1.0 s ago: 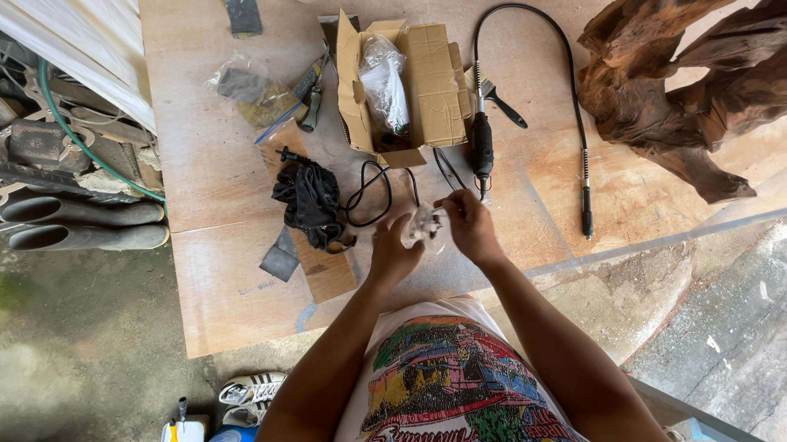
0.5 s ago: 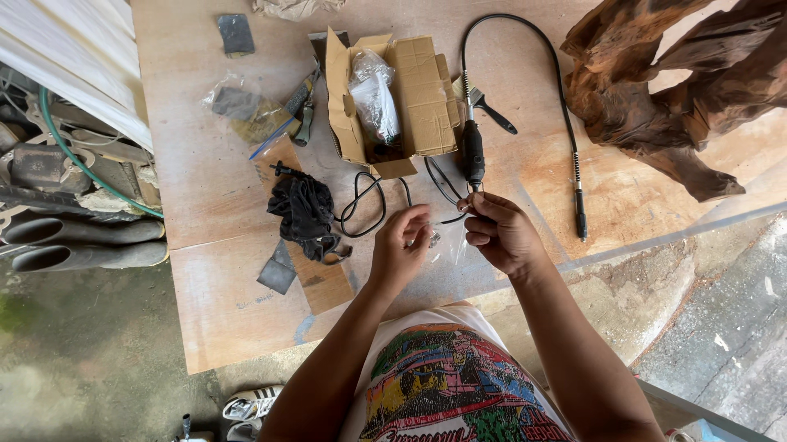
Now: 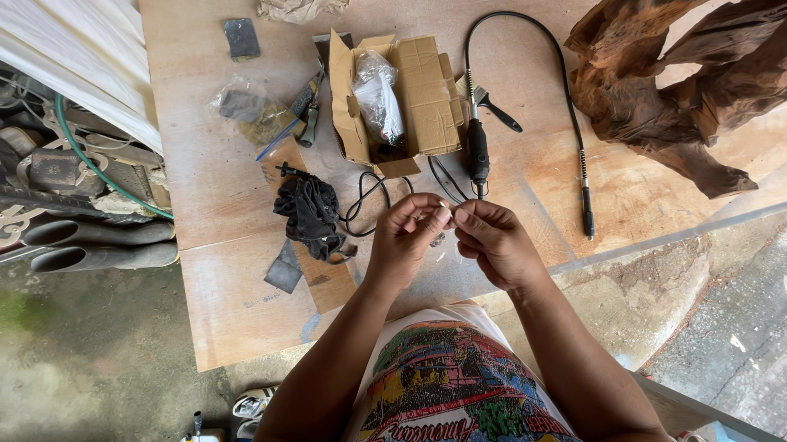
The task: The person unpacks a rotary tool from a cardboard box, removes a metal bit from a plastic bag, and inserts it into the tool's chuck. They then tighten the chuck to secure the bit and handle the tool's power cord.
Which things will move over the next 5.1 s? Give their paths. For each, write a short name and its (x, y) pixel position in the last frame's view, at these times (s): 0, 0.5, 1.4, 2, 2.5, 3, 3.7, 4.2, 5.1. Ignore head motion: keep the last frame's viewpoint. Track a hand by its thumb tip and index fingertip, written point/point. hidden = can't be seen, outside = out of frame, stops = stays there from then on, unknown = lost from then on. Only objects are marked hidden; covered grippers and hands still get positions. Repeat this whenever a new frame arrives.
small metal bit: (449, 209) (456, 218) (456, 221) (456, 221) (455, 224) (427, 230) (418, 224) (428, 223) (426, 222)
small black chuck cap: hidden hidden hidden (496, 224) (495, 227) (460, 227) (452, 219) (466, 223) (462, 223)
left hand: (448, 212)/(449, 207) (448, 220)/(451, 213) (447, 230)/(451, 219) (446, 226)/(452, 221) (444, 224)/(450, 222) (420, 232)/(424, 232) (406, 228)/(417, 225) (420, 226)/(424, 228) (412, 217)/(421, 251)
right hand: (457, 213)/(454, 222) (468, 206)/(457, 204) (463, 215)/(454, 214) (465, 219)/(459, 216) (460, 221)/(459, 223) (432, 222)/(431, 226) (424, 218)/(420, 221) (439, 221)/(433, 219) (432, 220)/(428, 215)

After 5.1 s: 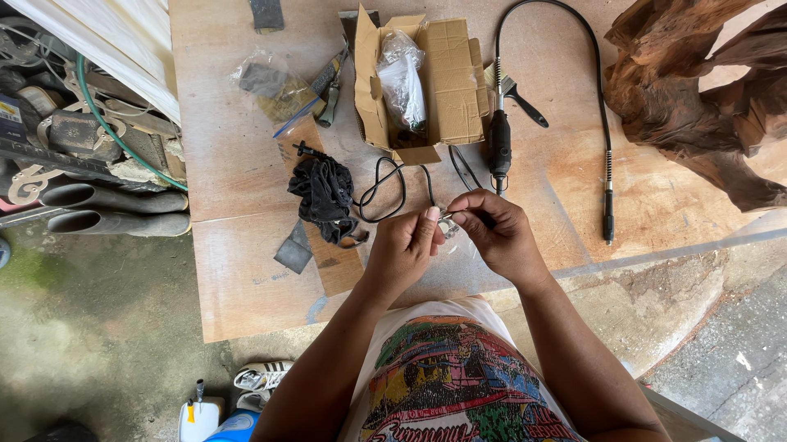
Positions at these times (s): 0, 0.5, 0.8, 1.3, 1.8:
left hand: (434, 208)/(440, 244) (441, 218)/(437, 218) (429, 207)/(437, 237) (449, 219)/(450, 220) (477, 231)/(479, 227)
right hand: (454, 212)/(450, 208) (452, 213)/(449, 210) (460, 207)/(457, 204) (481, 193)/(476, 192) (472, 192)/(470, 191)

